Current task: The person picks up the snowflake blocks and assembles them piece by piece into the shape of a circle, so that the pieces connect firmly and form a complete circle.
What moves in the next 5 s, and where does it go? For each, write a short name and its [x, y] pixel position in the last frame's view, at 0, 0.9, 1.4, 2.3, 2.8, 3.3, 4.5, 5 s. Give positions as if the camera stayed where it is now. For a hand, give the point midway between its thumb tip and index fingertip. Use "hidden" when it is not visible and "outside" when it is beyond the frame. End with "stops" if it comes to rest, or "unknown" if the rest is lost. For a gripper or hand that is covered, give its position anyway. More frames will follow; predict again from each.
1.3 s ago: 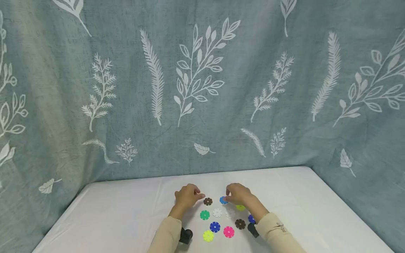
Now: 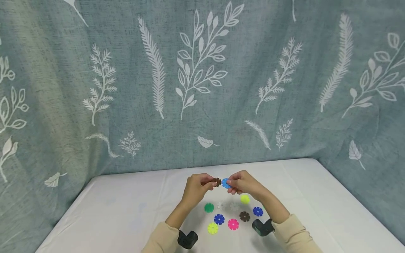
brown snowflake block: [217, 182] [218, 181] [219, 182] [201, 184] [191, 184] [193, 184] hidden hidden
light blue snowflake block: [226, 183] [225, 180] [225, 181] [205, 185] [196, 184] [197, 184] [204, 185] [201, 187]
teal green snowflake block: [209, 207] [209, 207] [209, 207] [209, 207] [209, 207] [208, 189] [210, 182] [208, 182]
left hand: [208, 181] [209, 181] [211, 181] [200, 184] [190, 183] [191, 183] [199, 186] [200, 185]
right hand: [218, 182] [217, 180] [216, 180] [201, 184] [200, 205] [200, 186] [202, 182] [201, 178]

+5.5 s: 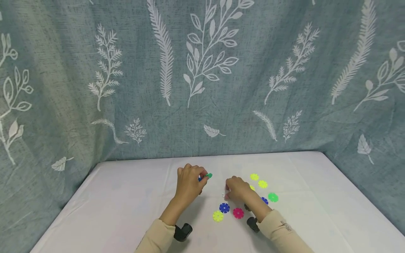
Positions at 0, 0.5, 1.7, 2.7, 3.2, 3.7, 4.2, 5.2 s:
brown snowflake block: hidden [202, 193] hidden hidden hidden [203, 201] [206, 202] [210, 203]
teal green snowflake block: [209, 176] [210, 177] [214, 180] [206, 183] [206, 184] [208, 182] [210, 182] hidden
white snowflake block: [226, 196] [222, 179] [219, 179] [211, 179] [211, 181] [213, 178] [214, 178] [217, 179]
dark blue snowflake block: [224, 208] [224, 208] [224, 208] [224, 208] [224, 206] [222, 178] stops
left hand: [200, 176] [201, 177] [206, 180] [205, 178] [205, 179] [206, 177] [208, 179] [210, 180]
right hand: [218, 192] [214, 174] [210, 173] [214, 185] [214, 206] [213, 176] stops

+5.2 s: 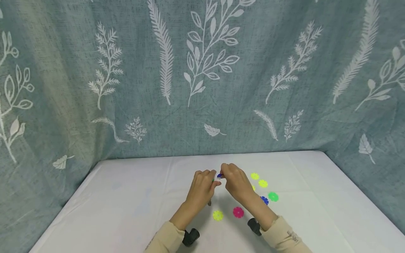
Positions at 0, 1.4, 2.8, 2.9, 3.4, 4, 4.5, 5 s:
brown snowflake block: [209, 202] [202, 209] [212, 213] [212, 215] [213, 221] [212, 220] [217, 221] [220, 224]
light blue snowflake block: hidden [200, 201] [209, 206] [209, 207] [209, 212] [208, 211] [212, 212] [214, 215]
dark blue snowflake block: [220, 176] [210, 180] [216, 184] [215, 186] [215, 189] [215, 189] [216, 188] [219, 189]
neon yellow snowflake block: [218, 215] [217, 205] [222, 181] [221, 182] [219, 185] [220, 185] stops
pink snowflake block: [238, 212] [238, 212] [238, 212] [238, 212] [238, 212] [234, 195] [228, 184] [230, 184]
left hand: [210, 180] [201, 180] [209, 183] [210, 181] [212, 183] [212, 183] [213, 184] [216, 184]
right hand: [214, 174] [210, 201] [214, 177] [214, 178] [226, 200] [227, 192] [221, 183] [221, 183]

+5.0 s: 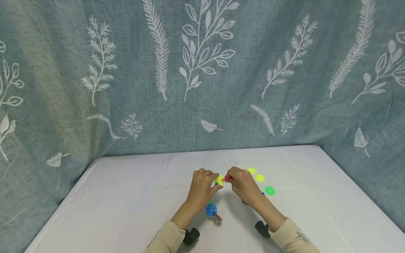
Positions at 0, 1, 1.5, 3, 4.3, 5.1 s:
brown snowflake block: [218, 219] [220, 221] [221, 222] [223, 223] [230, 226] [236, 230]
light blue snowflake block: [211, 210] [212, 215] [213, 217] [216, 218] [221, 223] [226, 229]
teal green snowflake block: [210, 203] [209, 207] [210, 209] [212, 210] [215, 216] [220, 221]
white snowflake block: hidden hidden [210, 200] hidden [213, 209] [215, 215]
dark blue snowflake block: [216, 185] [213, 191] [211, 194] hidden hidden [215, 208]
neon yellow snowflake block: [220, 181] [211, 184] [211, 186] hidden hidden hidden
pink snowflake block: [227, 179] [218, 180] [218, 181] [220, 183] [220, 186] [221, 187]
white snowflake block: hidden [239, 192] [230, 190] [223, 179] [224, 182] [224, 183]
brown snowflake block: [247, 199] [247, 199] [247, 199] [247, 199] [233, 183] [231, 183]
right hand: [219, 178] [228, 186] [222, 184] [218, 176] [227, 180] [225, 181]

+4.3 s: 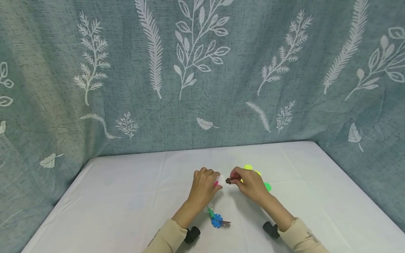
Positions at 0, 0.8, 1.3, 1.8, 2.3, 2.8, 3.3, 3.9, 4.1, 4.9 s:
brown snowflake block: [226, 223] [233, 227] [238, 224] [238, 220] [237, 219] [237, 221] [238, 220] [238, 220] [239, 220] [242, 218]
light blue snowflake block: [217, 221] [222, 227] [228, 225] [228, 224] [228, 224] [228, 224] [228, 223] [229, 225] [230, 225] [234, 226]
teal green snowflake block: [211, 214] [216, 219] [221, 220] [220, 219] [220, 220] [220, 220] [220, 219] [220, 222] [221, 222] [225, 225]
white snowflake block: [209, 207] [211, 213] [214, 215] [213, 216] [213, 217] [212, 216] [212, 216] [212, 219] [213, 221] [217, 224]
dark blue snowflake block: hidden [211, 206] [213, 206] [212, 207] [211, 208] [211, 208] [211, 207] [211, 210] [211, 212] [214, 217]
neon yellow snowflake block: hidden hidden [215, 199] [213, 201] [212, 200] [212, 200] [212, 200] [211, 202] [209, 205] [209, 209]
pink snowflake block: [216, 184] [217, 185] hidden hidden hidden hidden hidden hidden hidden [210, 204]
brown snowflake block: [229, 181] [227, 181] [225, 182] [223, 180] [222, 180] [222, 180] [221, 178] [219, 182] [218, 183] [217, 184]
neon yellow snowflake block: hidden hidden hidden [244, 179] [241, 179] [231, 178] [228, 177] [225, 179] [224, 180] [222, 181]

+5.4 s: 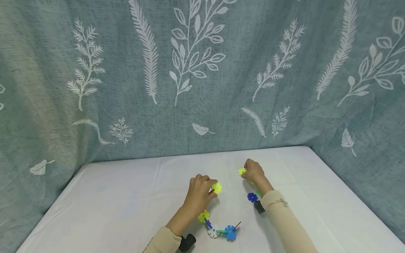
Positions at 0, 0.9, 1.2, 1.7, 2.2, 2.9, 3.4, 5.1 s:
brown snowflake block: [237, 225] [238, 224] [242, 225] [245, 224] [242, 222] [242, 217] [243, 214] [245, 212]
light blue snowflake block: [230, 233] [232, 231] [235, 233] [239, 231] [235, 229] [238, 226] [240, 224] [245, 223]
teal green snowflake block: [221, 233] [223, 231] [226, 233] [230, 232] [226, 229] [230, 230] [232, 228] [240, 230]
white snowflake block: [213, 233] [214, 231] [217, 233] [222, 233] [218, 229] [222, 233] [225, 233] [234, 235]
dark blue snowflake block: [208, 224] [210, 224] [213, 225] [216, 225] [213, 222] [215, 228] [218, 228] [226, 233]
neon yellow snowflake block: [204, 216] [204, 215] [206, 218] [210, 217] [208, 215] [208, 223] [210, 224] [217, 233]
pink snowflake block: [205, 210] [205, 209] [206, 210] [209, 210] [208, 208] [206, 215] [207, 215] [211, 225]
brown snowflake block: [211, 191] [210, 189] [212, 190] [213, 189] [212, 189] hidden hidden [206, 211]
neon yellow snowflake block: [242, 171] [224, 185] [223, 186] [224, 182] [224, 183] [219, 187] [216, 187] hidden
neon yellow snowflake block: [251, 181] [251, 181] [251, 181] [251, 181] [251, 181] [252, 180] [228, 183] [217, 189]
right hand: [234, 171] [218, 183] [215, 184] [215, 182] [215, 183] [245, 177] [223, 179] [242, 185]

